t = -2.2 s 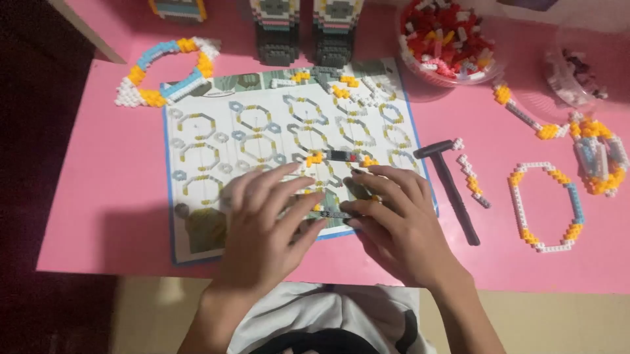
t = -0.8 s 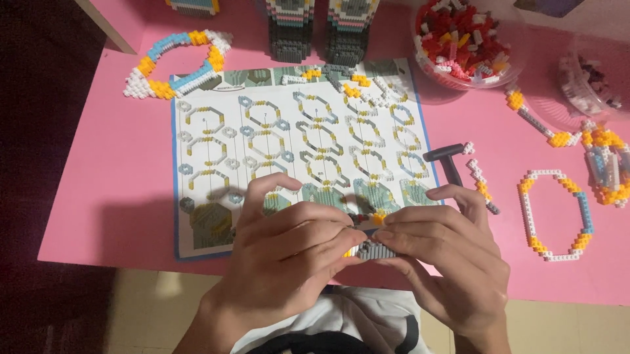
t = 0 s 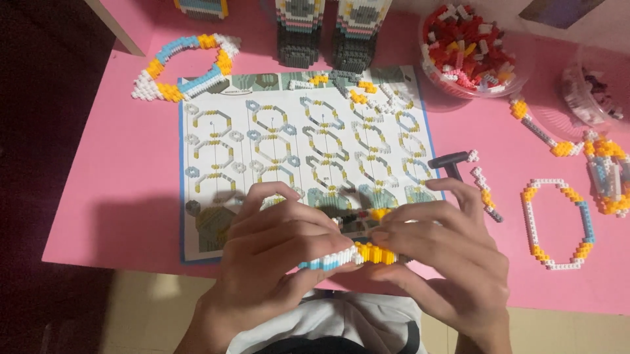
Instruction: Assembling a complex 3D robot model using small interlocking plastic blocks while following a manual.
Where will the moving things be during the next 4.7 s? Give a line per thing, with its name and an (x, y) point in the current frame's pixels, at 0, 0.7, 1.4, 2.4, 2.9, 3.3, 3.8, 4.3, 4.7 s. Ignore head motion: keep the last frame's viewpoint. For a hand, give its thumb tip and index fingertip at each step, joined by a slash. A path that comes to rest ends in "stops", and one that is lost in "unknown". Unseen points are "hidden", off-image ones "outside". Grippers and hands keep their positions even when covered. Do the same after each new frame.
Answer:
white, yellow and grey block ring with red brick: (362, 236) (381, 238) (369, 237) (362, 244) (364, 246) (373, 247) (386, 269) (378, 286) (349, 264)
left hand: (336, 246)/(345, 250) (365, 259)/(359, 223) (371, 250)/(378, 243) (354, 259)/(362, 242) (345, 259)/(342, 243) (362, 275)/(344, 236) (351, 287)/(341, 261) (328, 294)/(310, 229) (216, 261)/(312, 215)
right hand: (368, 269)/(379, 243) (424, 258)/(417, 233) (398, 286)/(418, 253) (381, 270)/(379, 245) (411, 276)/(405, 250) (414, 273)/(409, 250) (436, 298)/(431, 270) (417, 325)/(419, 304) (364, 291)/(375, 295)

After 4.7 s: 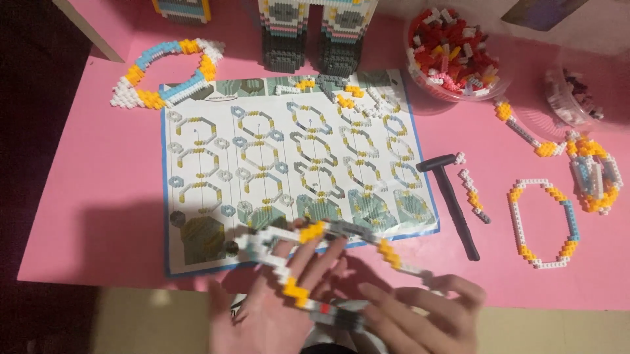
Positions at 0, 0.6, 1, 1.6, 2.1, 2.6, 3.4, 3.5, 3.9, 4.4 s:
white, yellow and grey block ring with red brick: (341, 272) (258, 207) (277, 179) (276, 178) (278, 177) (275, 178) (273, 179) (273, 179) (274, 177) (276, 182)
left hand: (203, 276)/(302, 224) (146, 225)/(231, 159) (177, 192)/(248, 129) (188, 188)/(254, 134) (192, 190)/(259, 133) (186, 195)/(249, 147) (190, 202)/(252, 157) (190, 200)/(250, 149) (193, 195)/(250, 146) (190, 195)/(261, 147)
right hand: (357, 298)/(367, 302) (389, 253)/(407, 220) (389, 241)/(394, 230) (380, 242)/(374, 221) (384, 241)/(370, 223) (385, 241)/(371, 224) (379, 241)/(365, 219) (384, 241)/(366, 216) (388, 243)/(370, 221) (390, 243)/(376, 221)

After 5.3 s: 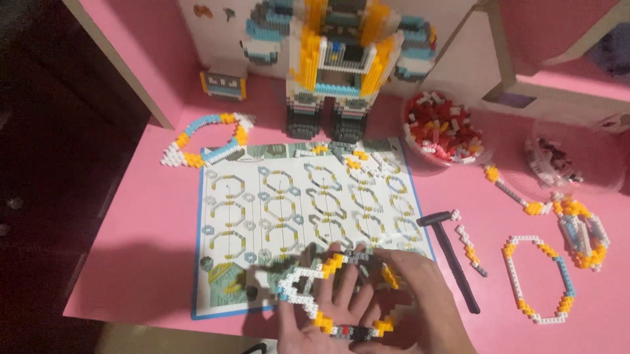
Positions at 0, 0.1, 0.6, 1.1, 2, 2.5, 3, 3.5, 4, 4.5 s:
white, yellow and grey block ring with red brick: (352, 293) (360, 289) (430, 267) (462, 239) (459, 226) stops
large block robot model: (335, 64) (335, 64) (335, 64) (335, 64) (335, 64) (335, 64) (339, 69) (341, 72) (352, 68) (372, 200)
left hand: (278, 294)/(334, 263) (290, 279)/(343, 248) (316, 269)/(366, 239) (290, 301)/(330, 251) (242, 23)/outside (246, 71)/(246, 86) (302, 96)/(284, 97) (317, 122)/(303, 95) (327, 116)/(313, 83) (333, 235)/(318, 214)
right hand: (351, 348)/(376, 254) (359, 340)/(388, 243) (411, 310)/(483, 237) (436, 263)/(508, 231) (418, 87)/(459, 40) (380, 123)/(421, 115) (330, 122)/(365, 85) (338, 106)/(364, 81) (352, 111)/(370, 84) (374, 235)/(399, 197)

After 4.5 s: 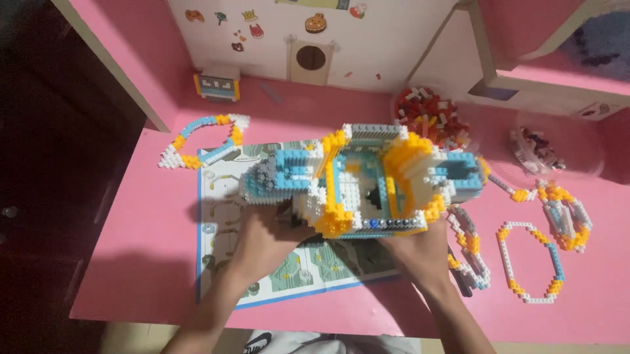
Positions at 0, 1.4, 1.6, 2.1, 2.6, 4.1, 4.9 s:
white, yellow and grey block ring with red brick: (460, 246) (460, 246) (460, 246) (446, 221) (471, 219) (474, 174) (317, 172)
large block robot model: (364, 192) (353, 200) (350, 201) (310, 173) (294, 169) (316, 190) (316, 190)
left hand: (329, 227)/(313, 208) (307, 219)/(309, 234) (286, 221)/(316, 212) (266, 224)/(269, 220) (267, 216)/(264, 197) (277, 297)/(245, 213) (268, 307)/(260, 281)
right hand: (367, 225)/(390, 188) (361, 237)/(379, 200) (388, 252)/(407, 222) (420, 241)/(463, 213) (443, 247)/(506, 208) (451, 246)/(495, 119) (334, 245)/(308, 81)

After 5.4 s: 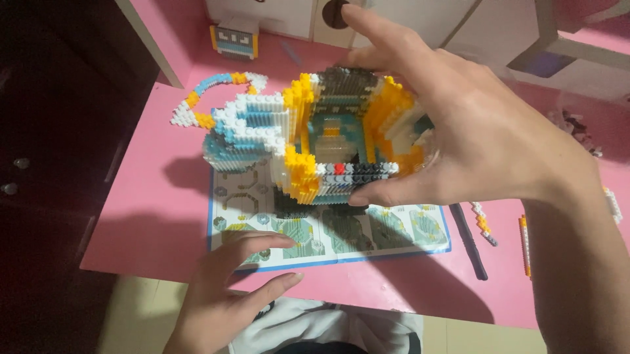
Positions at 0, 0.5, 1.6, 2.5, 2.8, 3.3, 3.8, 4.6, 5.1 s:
left hand: (295, 276)/(291, 248) (283, 274)/(274, 256) (246, 145)/(229, 88) (255, 145)/(235, 94) (254, 148)/(230, 98) (252, 145)/(233, 99) (258, 154)/(236, 98) (196, 202)/(174, 179) (173, 193)/(176, 189)
right hand: (363, 207)/(351, 11) (447, 220)/(421, 16) (459, 131)/(462, 105) (474, 131)/(475, 110) (459, 148)/(477, 94) (447, 141)/(456, 99) (447, 140)/(456, 100) (497, 251)/(531, 208) (450, 255)/(448, 278)

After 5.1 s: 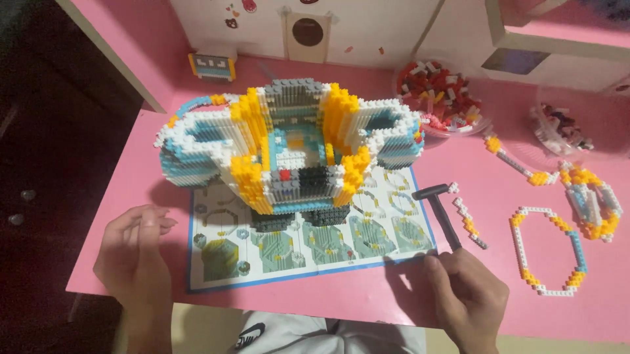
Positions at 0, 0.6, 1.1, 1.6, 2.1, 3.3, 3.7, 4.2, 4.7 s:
white, yellow and grey block ring with red brick: (297, 128) (297, 128) (297, 128) (297, 128) (297, 128) (297, 128) (297, 128) (291, 126) (240, 137)
large block robot model: (297, 159) (297, 159) (297, 159) (297, 159) (297, 159) (297, 159) (298, 153) (292, 155) (247, 166)
left hand: (149, 211)/(154, 208) (147, 215)/(157, 217) (144, 211)/(155, 217) (145, 212)/(159, 217) (148, 211)/(164, 217) (259, 242)/(248, 229) (272, 217)/(267, 182) (266, 216)/(261, 173) (228, 221)/(222, 178)
right hand: (432, 259)/(433, 283) (402, 270)/(402, 262) (393, 265)/(379, 250) (392, 266)/(377, 249) (394, 265)/(378, 251) (390, 265)/(378, 254) (382, 267)/(386, 252) (383, 265)/(382, 246) (382, 267)/(380, 244)

